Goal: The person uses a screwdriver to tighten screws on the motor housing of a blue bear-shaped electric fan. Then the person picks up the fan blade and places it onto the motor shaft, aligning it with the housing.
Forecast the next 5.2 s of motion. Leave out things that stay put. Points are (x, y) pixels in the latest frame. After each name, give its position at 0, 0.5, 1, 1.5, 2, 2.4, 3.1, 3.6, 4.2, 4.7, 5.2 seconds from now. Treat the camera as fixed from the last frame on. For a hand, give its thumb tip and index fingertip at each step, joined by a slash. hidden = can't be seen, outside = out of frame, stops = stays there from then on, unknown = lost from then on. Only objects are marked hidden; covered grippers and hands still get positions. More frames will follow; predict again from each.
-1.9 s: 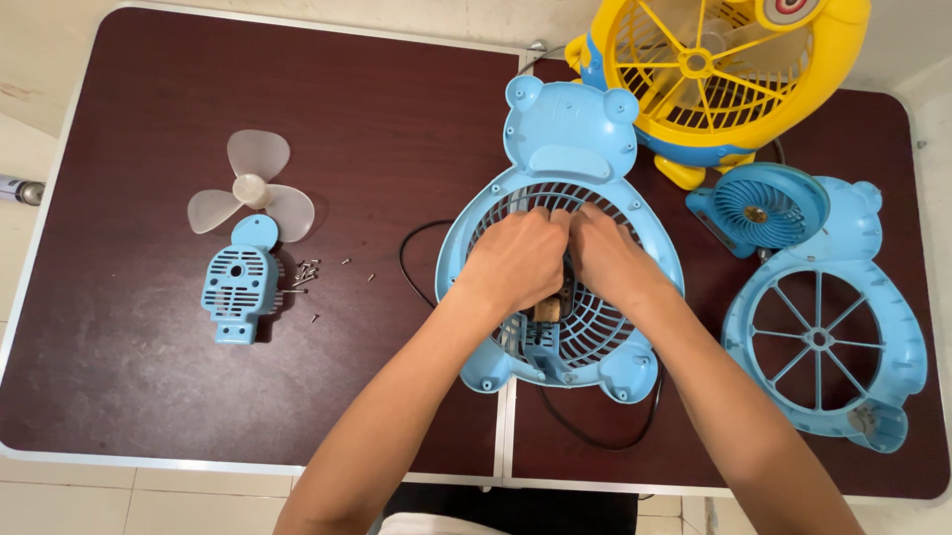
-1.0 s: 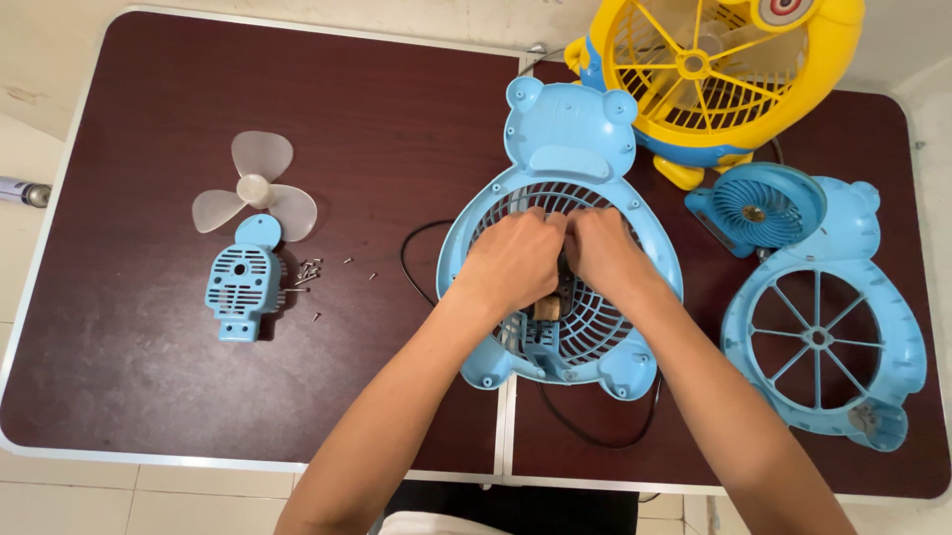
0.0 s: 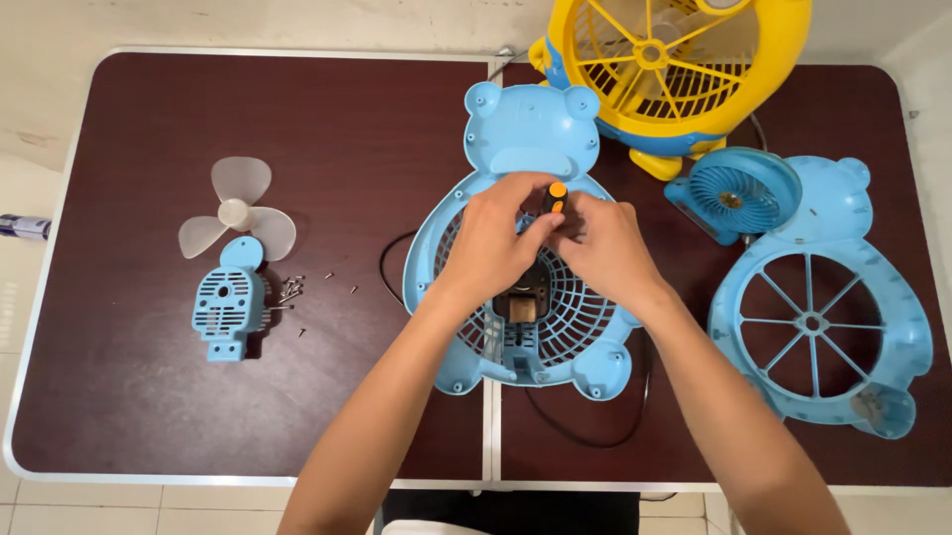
black and orange screwdriver: (555, 204) (553, 215) (552, 216) (550, 216) (550, 213) (551, 215) (556, 221) (545, 217) (548, 216) (550, 218) (543, 223)
left hand: (560, 215)/(557, 179) (550, 230)/(560, 194) (549, 231)/(561, 199) (554, 226)/(565, 194) (562, 227)/(559, 197) (544, 223)/(558, 198) (551, 233)/(561, 206) (564, 229)/(544, 206) (529, 228)/(551, 203) (495, 205)/(502, 196) (496, 243)/(501, 239)
right hand: (550, 233)/(558, 222) (549, 234)/(553, 218) (547, 237)/(557, 227) (546, 232)/(549, 204) (548, 228)/(553, 203) (551, 229)/(556, 189) (546, 232)/(545, 193) (542, 222)/(551, 207) (540, 228)/(548, 203) (535, 227)/(547, 200) (563, 235)/(523, 203)

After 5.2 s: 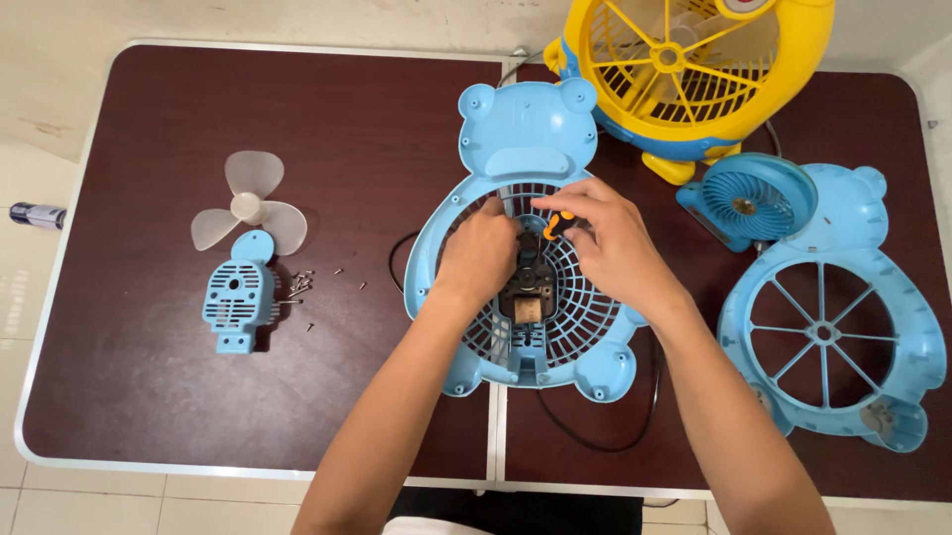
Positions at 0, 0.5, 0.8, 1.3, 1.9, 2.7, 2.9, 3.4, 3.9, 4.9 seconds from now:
left hand: (508, 243)/(513, 239) (502, 254)/(509, 243) (505, 249)/(506, 236) (516, 248)/(511, 240) (520, 243)/(530, 218) (522, 244)/(524, 242) (523, 244)/(529, 240) stops
right hand: (576, 236)/(537, 203) (557, 225)/(559, 191) (561, 227)/(564, 201) (565, 231)/(567, 204) (566, 230)/(566, 203) (567, 231)/(567, 202) (570, 230)/(568, 201) stops

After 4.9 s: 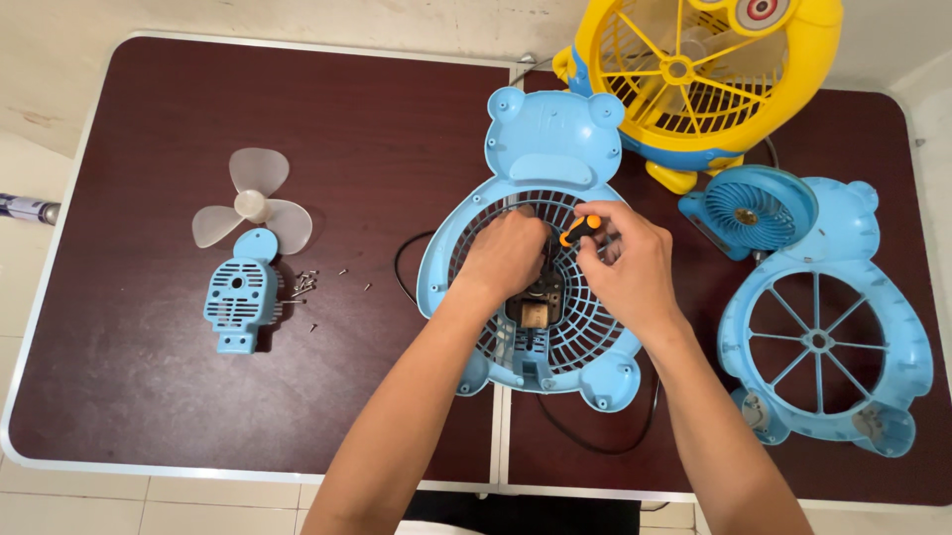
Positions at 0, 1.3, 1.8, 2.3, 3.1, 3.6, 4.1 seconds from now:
right hand: (584, 240)/(580, 208) (581, 240)/(577, 213) (575, 236)/(577, 213) (570, 231)/(574, 204) (578, 224)/(582, 195) (568, 222)/(576, 203) (564, 229)/(570, 203)

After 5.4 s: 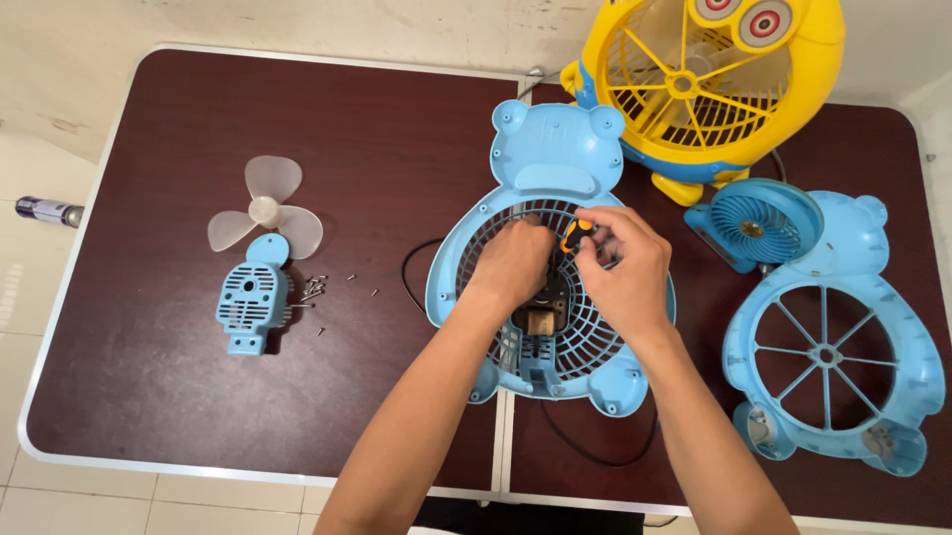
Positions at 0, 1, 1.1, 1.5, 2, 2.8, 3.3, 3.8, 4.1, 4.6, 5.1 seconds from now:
black and orange screwdriver: (574, 235) (576, 235) (575, 236) (574, 235) (578, 235) (596, 239) stops
right hand: (580, 237)/(580, 211) (584, 242)/(584, 211) (585, 241)/(580, 216) (587, 239)/(579, 210) (584, 239)/(583, 209) (600, 240)/(606, 210) (603, 240)/(608, 211) (599, 240)/(602, 214) stops

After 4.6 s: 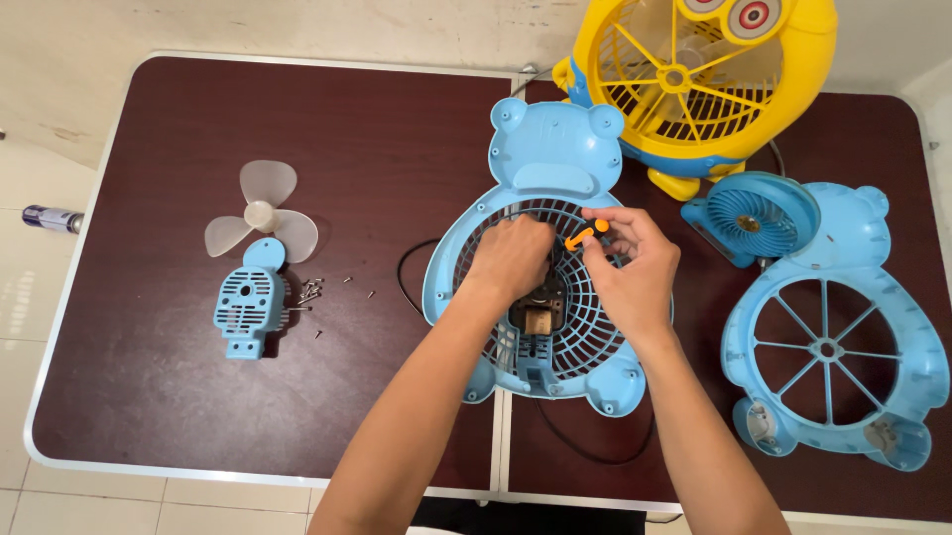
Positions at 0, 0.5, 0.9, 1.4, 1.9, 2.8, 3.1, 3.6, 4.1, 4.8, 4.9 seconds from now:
black and orange screwdriver: (582, 235) (583, 236) (583, 238) (580, 238) (579, 240) (578, 238) (576, 239) (575, 236) (576, 235) (563, 227) (566, 225)
left hand: (534, 258)/(534, 250) (532, 257)/(538, 240) (533, 255)/(538, 241) (536, 254)/(540, 239) (534, 261)/(540, 240) (533, 259)/(538, 239) (533, 256)/(538, 239) (533, 256)/(537, 240) (534, 258)/(551, 236) (534, 258)/(546, 238) (533, 259)/(541, 244)
right hand: (587, 238)/(593, 215) (588, 240)/(596, 217) (588, 242)/(596, 219) (583, 242)/(590, 219) (583, 242)/(589, 219) (579, 245)/(587, 219) (578, 243)/(587, 219) (579, 242)/(586, 215) (576, 238)/(586, 213) (571, 234)/(561, 206) (575, 233)/(565, 203)

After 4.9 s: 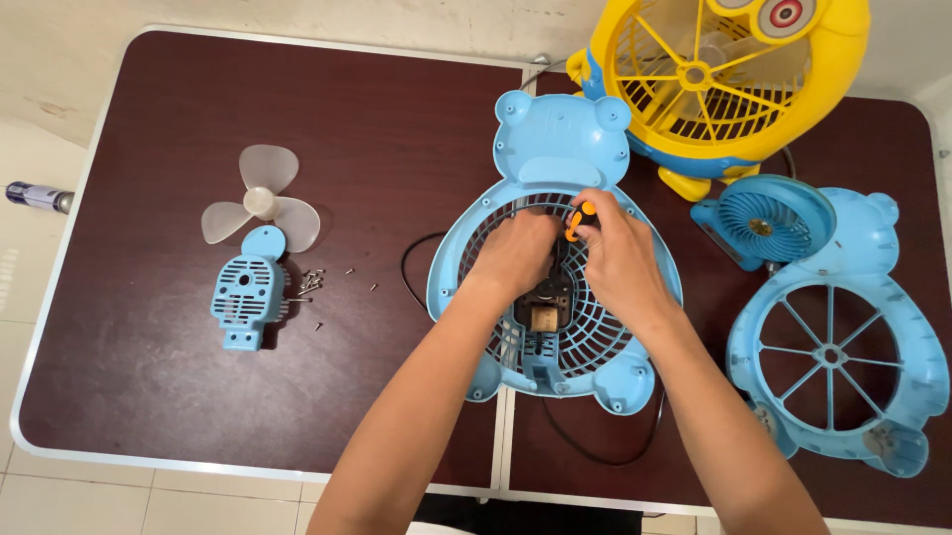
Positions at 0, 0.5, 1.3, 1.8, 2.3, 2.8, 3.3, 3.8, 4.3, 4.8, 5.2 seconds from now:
left hand: (539, 254)/(547, 239) (536, 252)/(541, 242) (534, 251)/(538, 245) (536, 252)/(541, 247) (538, 255)/(542, 244) (536, 255)/(542, 244) (537, 255)/(541, 247) (540, 253)/(549, 234) (585, 230)/(577, 211) (576, 226)/(588, 190) (580, 219)/(579, 199)
right hand: (585, 229)/(577, 198) (585, 231)/(574, 199) (575, 222)/(581, 180) (589, 225)/(582, 201) (572, 232)/(570, 204) (556, 228)/(597, 225) (577, 230)/(576, 204) (561, 230)/(597, 219) (564, 225)/(584, 210) (575, 228)/(571, 202) (571, 226)/(578, 205)

